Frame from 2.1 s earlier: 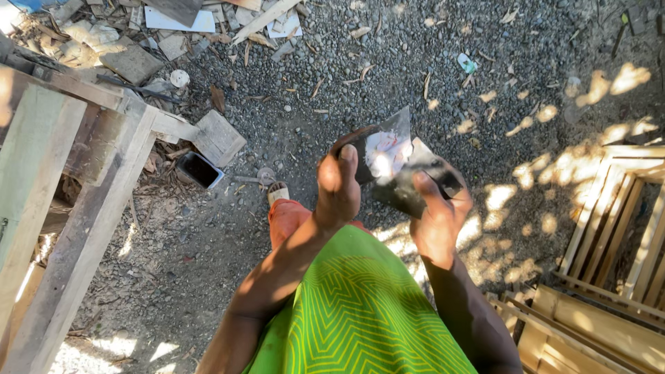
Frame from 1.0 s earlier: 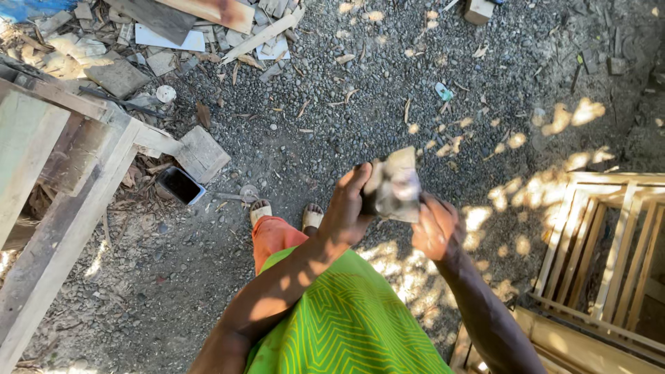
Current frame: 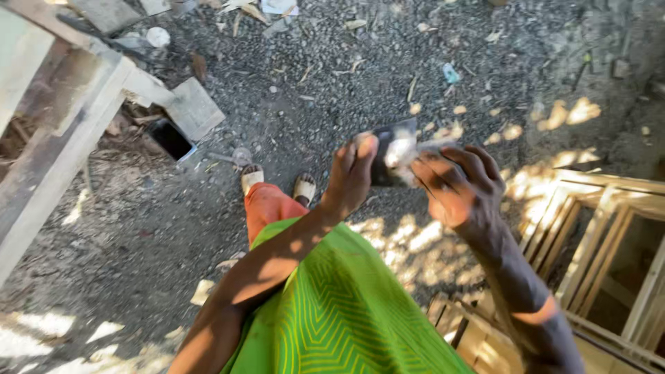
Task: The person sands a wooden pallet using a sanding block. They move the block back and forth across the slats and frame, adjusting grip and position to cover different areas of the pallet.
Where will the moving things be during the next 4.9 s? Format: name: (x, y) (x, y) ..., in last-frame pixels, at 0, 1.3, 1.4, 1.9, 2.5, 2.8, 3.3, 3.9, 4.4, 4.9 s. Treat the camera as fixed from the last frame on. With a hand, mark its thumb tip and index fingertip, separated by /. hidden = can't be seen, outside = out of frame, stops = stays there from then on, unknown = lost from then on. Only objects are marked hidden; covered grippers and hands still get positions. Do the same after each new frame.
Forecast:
metal scraper blade with a blob of pink putty: (391, 154) (374, 143) (373, 136) (376, 144) (357, 120) (368, 133) (369, 170) (390, 157) (378, 144) (384, 144)
dark metal scraper blade: (431, 153) (411, 156) (407, 149) (401, 154) (429, 171) (407, 173) (456, 168) (422, 183) (447, 163) (420, 168)
left hand: (372, 143)/(379, 152) (357, 130)/(365, 143) (355, 128)/(364, 133) (357, 158)/(354, 133) (330, 120)/(341, 115) (338, 128)/(353, 125) (355, 156)/(363, 166) (364, 134)/(381, 136) (352, 161)/(351, 118) (356, 159)/(358, 122)
right hand: (426, 189)/(432, 186) (396, 182)/(391, 175) (389, 170)/(389, 166) (399, 169)/(403, 165) (434, 177)/(443, 163) (415, 174)/(421, 168) (462, 169)/(467, 161) (416, 190)/(416, 179) (445, 202)/(446, 182) (421, 194)/(426, 175)

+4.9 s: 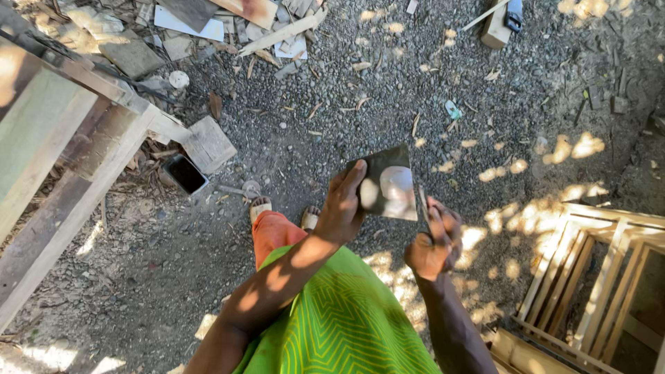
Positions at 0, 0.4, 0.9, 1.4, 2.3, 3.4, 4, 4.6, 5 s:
metal scraper blade with a blob of pink putty: (388, 184) (381, 177) (382, 201) (394, 189) (391, 189) (396, 176) (391, 173) (395, 170) (392, 159)
dark metal scraper blade: (423, 208) (415, 212) (445, 216) (450, 204) (430, 192) (437, 192) (468, 189) (453, 213) (432, 209)
left hand: (362, 196)/(363, 164) (360, 173)/(370, 160) (358, 179)/(369, 182) (369, 201)/(361, 167) (379, 177)/(387, 178) (367, 197)/(371, 166) (385, 182)/(368, 156) (379, 176)/(376, 140) (356, 154)/(375, 144)
right hand: (425, 233)/(429, 215) (431, 211)/(428, 207) (459, 249)/(445, 237) (451, 219)/(445, 219) (412, 200)/(404, 192) (445, 209)/(446, 196) (487, 216)/(480, 198) (466, 237)/(463, 217) (442, 213)/(452, 197)

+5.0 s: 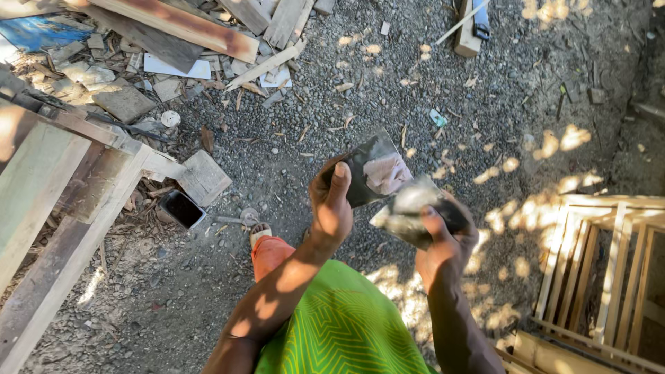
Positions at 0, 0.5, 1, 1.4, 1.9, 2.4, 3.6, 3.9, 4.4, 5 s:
metal scraper blade with a blob of pink putty: (374, 169) (387, 215) (398, 203) (387, 179) (270, 82) (180, 43) outside outside outside outside
dark metal scraper blade: (419, 213) (442, 199) (420, 236) (454, 185) (367, 124) hidden outside outside outside outside
left hand: (339, 168)/(357, 158) (378, 213)/(390, 209) (377, 184)/(401, 204) (354, 156)/(374, 162) (238, 70)/(260, 68) (143, 41)/(165, 35) outside outside outside outside
right hand: (428, 215)/(437, 200) (452, 204)/(456, 197) (412, 253)/(422, 252) (444, 169)/(446, 159) (353, 114)/(355, 119) (306, 20)/(306, 29) outside outside outside outside

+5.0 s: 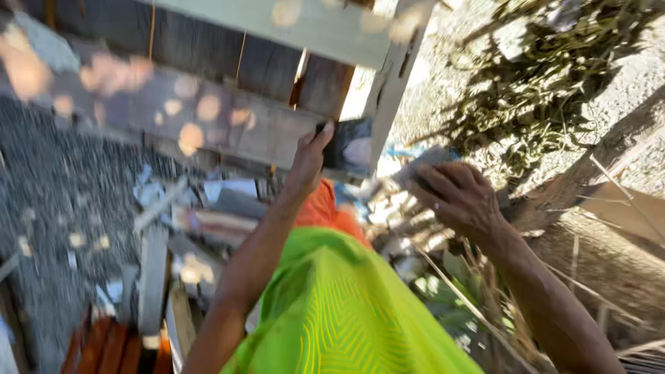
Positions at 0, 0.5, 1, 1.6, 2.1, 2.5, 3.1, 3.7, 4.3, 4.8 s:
metal scraper blade with a blob of pink putty: (348, 145) (381, 114) (331, 116) (342, 174) (347, 179) (349, 184) (349, 193) (350, 197) (355, 196) (359, 193)
dark metal scraper blade: (426, 168) (428, 114) (426, 106) (391, 75) (402, 74) (403, 77) (408, 59) (395, 107) (423, 48) (409, 82)
left hand: (330, 126)/(339, 131) (366, 95)/(366, 118) (299, 121)/(303, 108) (322, 186)/(329, 178) (323, 192)/(330, 183) (324, 194)/(329, 182) (326, 206)/(332, 193) (327, 210)/(333, 197) (331, 207)/(337, 196) (336, 203)/(343, 191)
right hand: (427, 187)/(405, 182) (428, 147)/(409, 137) (436, 124)/(416, 125) (405, 98)/(387, 96) (413, 99)/(396, 95) (429, 101)/(400, 96) (424, 78)/(404, 80) (404, 109)/(395, 102) (424, 38)/(419, 40) (411, 77)/(405, 73)

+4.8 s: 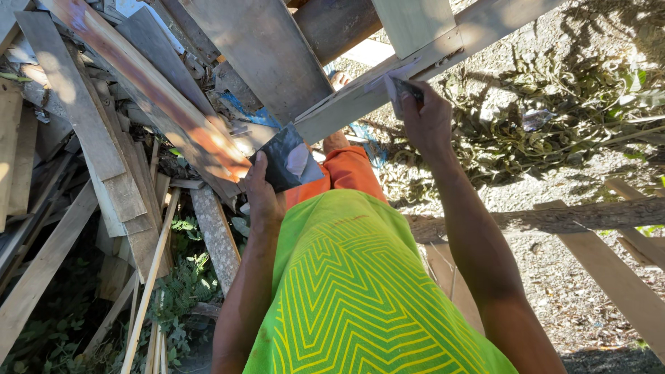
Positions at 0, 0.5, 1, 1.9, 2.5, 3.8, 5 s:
metal scraper blade with a blob of pink putty: (288, 159) (293, 157) (294, 159) (306, 155) (287, 140) (238, 85) (219, 108)
dark metal scraper blade: (403, 96) (448, 83) (447, 74) (407, 120) (323, 156) (262, 69) (293, 107)
left hand: (259, 153)/(274, 146) (264, 152)/(278, 145) (266, 154)/(279, 147) (278, 152)/(291, 143) (261, 132)/(272, 122) (215, 75)/(236, 70) (201, 108)/(217, 128)
right hand: (408, 94)/(406, 85) (456, 86)/(455, 78) (456, 69)/(452, 63) (410, 130)/(414, 112) (334, 169)/(324, 163) (276, 88)/(253, 81) (303, 111)/(289, 109)

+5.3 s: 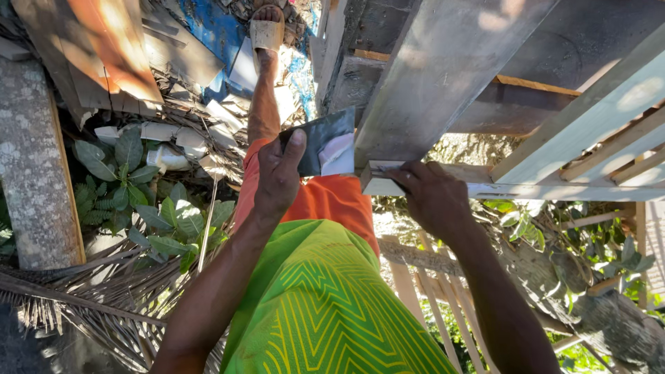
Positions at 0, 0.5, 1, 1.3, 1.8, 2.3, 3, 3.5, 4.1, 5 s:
metal scraper blade with a blob of pink putty: (322, 144) (309, 154) (308, 163) (355, 166) (388, 157) (354, 132) (305, 156) (293, 169) (268, 177) (250, 203)
dark metal scraper blade: (393, 175) (382, 182) (388, 191) (406, 193) (407, 195) (392, 184) (392, 179) (412, 212) (362, 175) (368, 173)
left hand: (300, 133)/(309, 153) (287, 143)/(293, 164) (289, 150)/(297, 168) (340, 152)/(349, 165) (375, 152)/(383, 153) (339, 127)/(348, 138) (288, 151)/(299, 165) (274, 165)/(289, 171) (245, 177)/(261, 173) (224, 207)/(239, 193)
right hand: (404, 190)/(391, 173) (394, 197)/(378, 173) (397, 205)/(381, 184) (416, 207)/(406, 190) (413, 211)/(399, 192) (407, 198)/(389, 178) (414, 198)/(392, 175) (425, 229)/(402, 204) (383, 172)/(366, 171) (351, 214)/(359, 210)

